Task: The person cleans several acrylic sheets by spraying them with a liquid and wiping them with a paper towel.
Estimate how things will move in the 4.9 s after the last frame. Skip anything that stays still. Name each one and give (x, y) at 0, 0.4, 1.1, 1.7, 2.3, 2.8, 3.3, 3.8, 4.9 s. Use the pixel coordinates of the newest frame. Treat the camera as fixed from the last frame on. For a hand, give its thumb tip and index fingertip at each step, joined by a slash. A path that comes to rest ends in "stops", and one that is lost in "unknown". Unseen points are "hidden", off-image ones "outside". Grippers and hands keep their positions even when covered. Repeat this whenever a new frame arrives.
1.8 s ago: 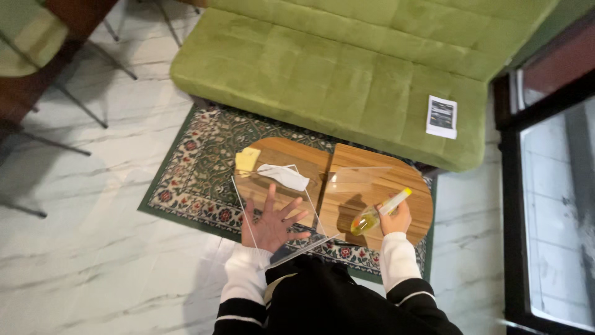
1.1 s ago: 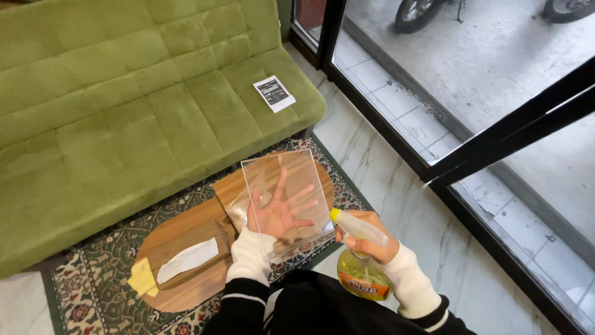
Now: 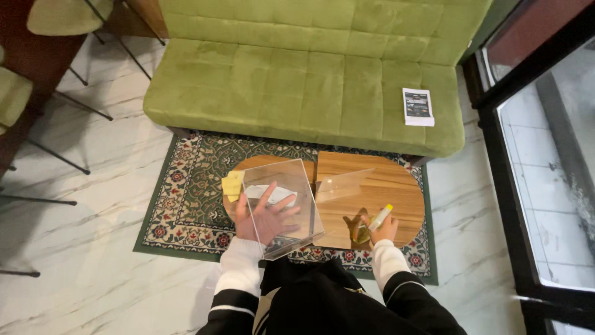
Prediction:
clear acrylic sign holder: (282, 207) (304, 210) (365, 224) (381, 251) (389, 263) (389, 262) (394, 277) (387, 273) (373, 271)
crumpled white paper towel: hidden hidden (367, 212) (365, 227) (364, 231) (368, 226) (381, 210) (357, 265) (381, 267)
left hand: (240, 194)/(275, 184) (268, 191)/(301, 187) (321, 190)/(363, 196) (343, 208)/(382, 217) (353, 217)/(383, 214) (355, 215)/(391, 218) (358, 224)/(384, 224) (365, 221)/(392, 221) (345, 223)/(375, 244)
right hand: (359, 216)/(384, 205) (388, 236)/(414, 214) (378, 240)/(367, 225) (381, 253)/(364, 230) (382, 249)/(367, 236) (382, 246)/(372, 232) (386, 227)/(376, 210) (366, 290)/(355, 278) (390, 277)/(382, 269)

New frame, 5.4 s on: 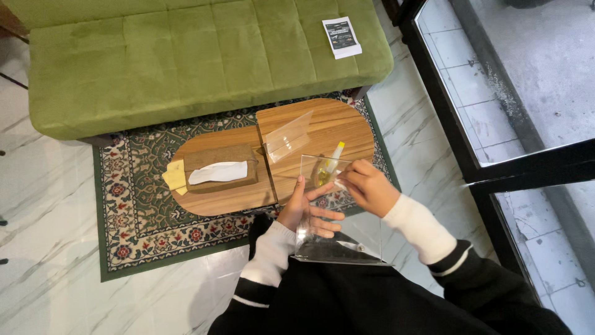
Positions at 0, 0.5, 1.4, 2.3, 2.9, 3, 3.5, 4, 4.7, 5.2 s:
clear acrylic sign holder: (340, 210) (349, 215) (351, 220) (358, 222) (361, 229) (359, 232) (324, 228) (301, 241) (290, 247) (273, 241)
crumpled white paper towel: (340, 183) (346, 192) (327, 223) (324, 187) (335, 191) (352, 178) (304, 204) (310, 225) (300, 254) (310, 207)
left hand: (297, 176)/(332, 185) (309, 181)/(338, 193) (311, 177)/(348, 190) (314, 183)/(352, 200) (322, 183)/(354, 204) (321, 181)/(356, 204) (291, 176)/(330, 201) (276, 182)/(311, 214) (274, 191)/(303, 222) (248, 195)/(281, 211)
right hand: (344, 185)/(340, 177) (350, 200)/(346, 189) (338, 237)/(328, 228) (334, 194)/(324, 178) (339, 210)/(338, 193) (356, 199)/(353, 175) (317, 240)/(302, 212) (321, 253)/(304, 223) (303, 270)/(294, 254) (316, 221)/(304, 207)

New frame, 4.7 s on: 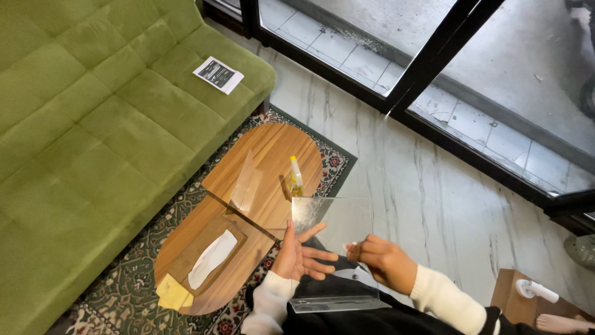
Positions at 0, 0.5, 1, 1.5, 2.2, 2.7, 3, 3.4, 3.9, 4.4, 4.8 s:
clear acrylic sign holder: (333, 253) (316, 261) (307, 260) (284, 248) (275, 249) (269, 246) (278, 244) (260, 248) (241, 242) (221, 248) (223, 244)
crumpled white paper towel: (350, 249) (327, 208) (294, 198) (282, 275) (241, 240) (259, 248) (260, 210) (259, 233) (276, 245) (279, 200) (232, 270)
left hand: (285, 221)/(323, 227) (267, 243)/(300, 234) (254, 252)/(286, 235) (236, 259)/(263, 225) (242, 255)/(259, 233) (240, 247)/(258, 227) (247, 245)/(260, 227) (232, 255)/(246, 229) (230, 272)/(231, 240) (185, 287)/(205, 255) (205, 275)/(212, 262)
right hand: (362, 259)/(346, 254) (339, 215)/(323, 212) (314, 208)/(294, 204) (307, 261)/(288, 272) (258, 238)/(244, 236) (279, 249)/(273, 247) (268, 217)/(263, 217) (270, 234)/(262, 232) (282, 240)/(275, 242) (279, 200)/(276, 197) (254, 265)/(236, 268)

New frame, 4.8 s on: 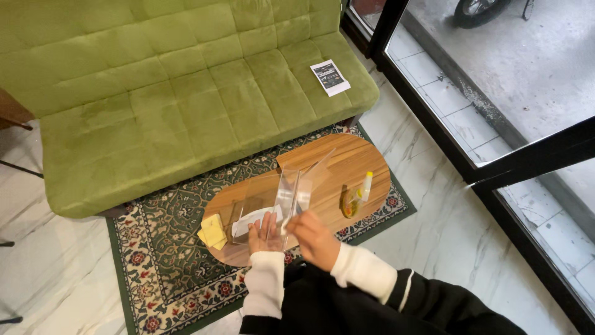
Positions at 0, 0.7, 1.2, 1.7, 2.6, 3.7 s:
clear acrylic sign holder: (274, 212) (262, 212) (265, 211) (306, 180) (397, 149) (395, 162)
crumpled white paper towel: (285, 226) (276, 176) (284, 201) (342, 164) (413, 129) (431, 142)
left hand: (249, 227)/(258, 222) (252, 233)/(261, 222) (241, 225)/(248, 222) (291, 202)/(294, 199) (408, 163)/(398, 151) (386, 161)/(392, 157)
right hand: (303, 233)/(290, 226) (288, 183)/(274, 175) (298, 208)/(288, 202) (348, 163)/(343, 158) (410, 128)/(407, 124) (439, 139)/(435, 137)

